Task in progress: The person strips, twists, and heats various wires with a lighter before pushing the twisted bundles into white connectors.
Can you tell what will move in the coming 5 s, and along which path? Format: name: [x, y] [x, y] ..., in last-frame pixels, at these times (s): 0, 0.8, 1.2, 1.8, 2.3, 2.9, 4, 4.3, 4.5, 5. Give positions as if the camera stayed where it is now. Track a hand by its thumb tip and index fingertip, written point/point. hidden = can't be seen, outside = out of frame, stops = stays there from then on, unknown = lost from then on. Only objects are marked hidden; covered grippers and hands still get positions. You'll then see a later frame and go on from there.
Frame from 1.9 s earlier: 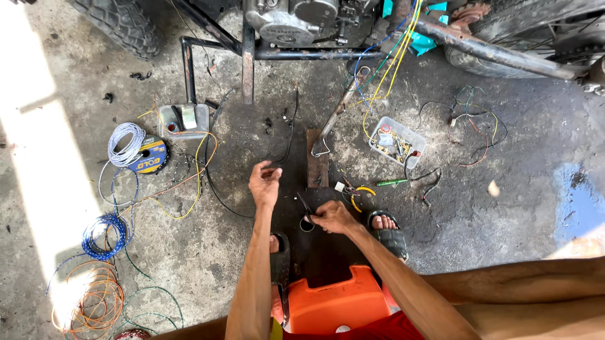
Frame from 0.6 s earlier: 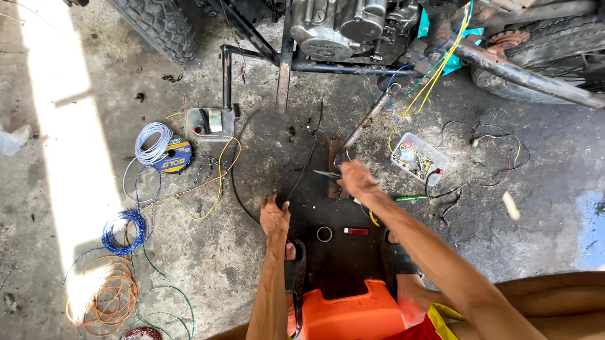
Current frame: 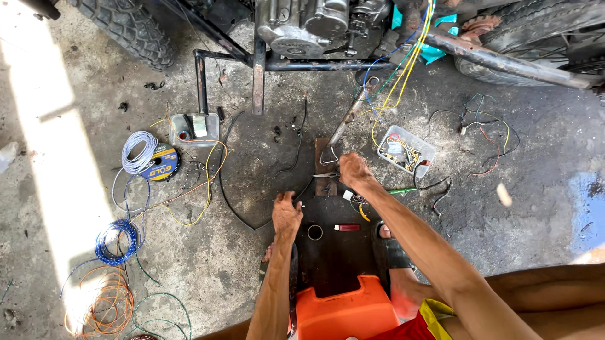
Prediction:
white connector with short colored wires: [351, 196] [351, 196] [351, 196] [351, 196] [350, 195] [350, 197] [403, 210] [400, 197] [395, 191] [427, 175]
left hand: [299, 203]/[294, 193] [305, 197]/[302, 199] [294, 201]/[292, 199] [295, 209]/[293, 206] [305, 210]/[304, 206] [316, 198]/[317, 194] [327, 190]/[325, 193] [330, 191]/[327, 191] [332, 177]/[331, 175] [392, 163]/[396, 152]
right hand: [341, 182]/[345, 174] [343, 174]/[350, 181] [367, 182]/[370, 180] [376, 197]/[378, 193] [362, 208]/[364, 201] [363, 200]/[362, 197] [410, 201]/[411, 185] [406, 188]/[407, 180] [402, 184]/[405, 175] [416, 178]/[413, 166]

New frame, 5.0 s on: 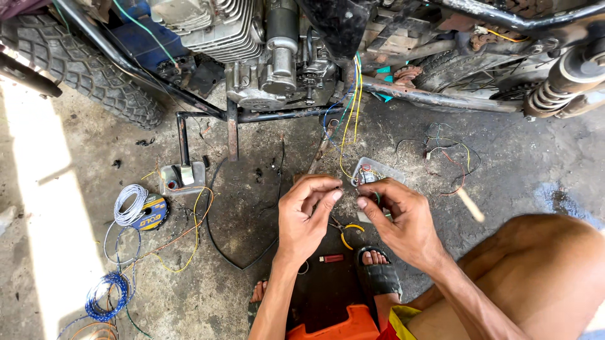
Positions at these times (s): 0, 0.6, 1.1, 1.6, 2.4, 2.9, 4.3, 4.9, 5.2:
short black sleeve piece: [335, 190] [341, 192] [350, 197] [353, 200] [358, 199] [360, 200] hidden hidden hidden
white connector with short colored wires: [371, 198] [376, 203] [383, 206] [381, 203] [385, 202] [383, 204] [380, 200] [394, 201] [413, 202]
left hand: [338, 191]/[339, 182] [340, 195]/[340, 185] [351, 199]/[350, 191] [349, 201]/[350, 195] [351, 196]/[347, 173] [357, 202]/[359, 189] [360, 202]/[362, 202] [372, 192]/[378, 196] [385, 190]/[385, 189]
right hand: [362, 202]/[358, 192] [356, 208]/[367, 188] [361, 205]/[370, 187] [361, 205]/[364, 188] [367, 203]/[371, 170] [369, 201]/[370, 173] [366, 215]/[377, 162] [378, 200]/[376, 206] [391, 198]/[390, 194]

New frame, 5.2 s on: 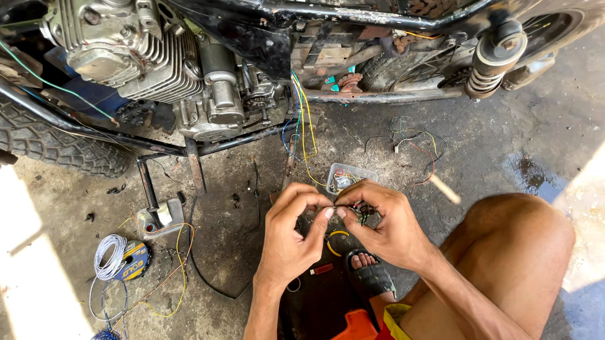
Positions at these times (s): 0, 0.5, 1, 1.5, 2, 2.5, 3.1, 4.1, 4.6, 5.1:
white connector with short colored wires: [360, 212] [384, 203] [413, 211] [422, 219] [427, 221] [418, 214] [418, 181] [321, 209] [320, 218] [317, 222]
long yellow motorcycle wire: [306, 166] [306, 166] [306, 166] [306, 166] [306, 166] [303, 164] [308, 154] [268, 186] [259, 198] [255, 204]
left hand: [328, 207]/[329, 206] [357, 200]/[364, 197] [388, 205]/[388, 212] [402, 211]/[397, 204] [404, 223]/[401, 225] [324, 191]/[325, 182] [356, 177]/[361, 170] [290, 224]/[292, 218] [290, 229]/[289, 224] [283, 233]/[284, 219]
right hand: [339, 212]/[338, 208] [376, 201]/[370, 203] [398, 213]/[399, 212] [410, 219]/[410, 219] [410, 228]/[429, 240] [407, 215]/[417, 225] [404, 180]/[402, 179] [304, 217]/[309, 217] [300, 224]/[303, 227] [297, 230]/[301, 229]

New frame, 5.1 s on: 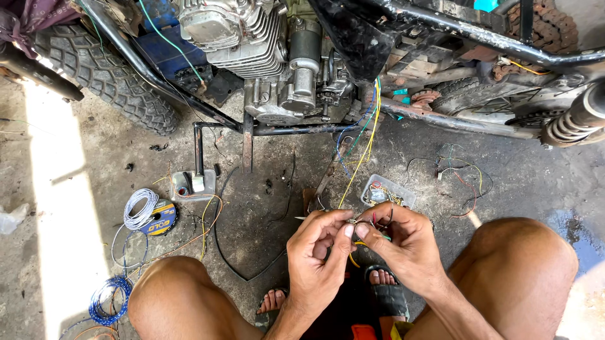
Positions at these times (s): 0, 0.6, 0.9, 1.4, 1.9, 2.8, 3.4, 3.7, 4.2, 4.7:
white connector with short colored wires: [380, 227] [381, 235] [386, 238] [380, 242] [379, 242] [381, 226] [380, 226] [378, 230] stops
long yellow motorcycle wire: [345, 194] [341, 198] [336, 198] [329, 200] [320, 198] [310, 179] [308, 195] [315, 195] [318, 196] [313, 201]
left hand: [350, 229]/[352, 215] [350, 228]/[352, 223] [350, 229]/[348, 227] [348, 229]/[348, 228] [341, 233]/[348, 234] [364, 243]/[363, 237] [357, 239]/[357, 233] [351, 238]/[354, 233] [347, 236]/[347, 232] [344, 235]/[346, 226]
right hand: [358, 230]/[361, 230] [359, 231]/[363, 224] [360, 233]/[371, 228] [359, 236]/[362, 227] [358, 239]/[359, 240] [360, 240]/[372, 244] [361, 236]/[372, 247] [359, 237]/[371, 249] [357, 238]/[363, 251] [359, 237]/[358, 241]

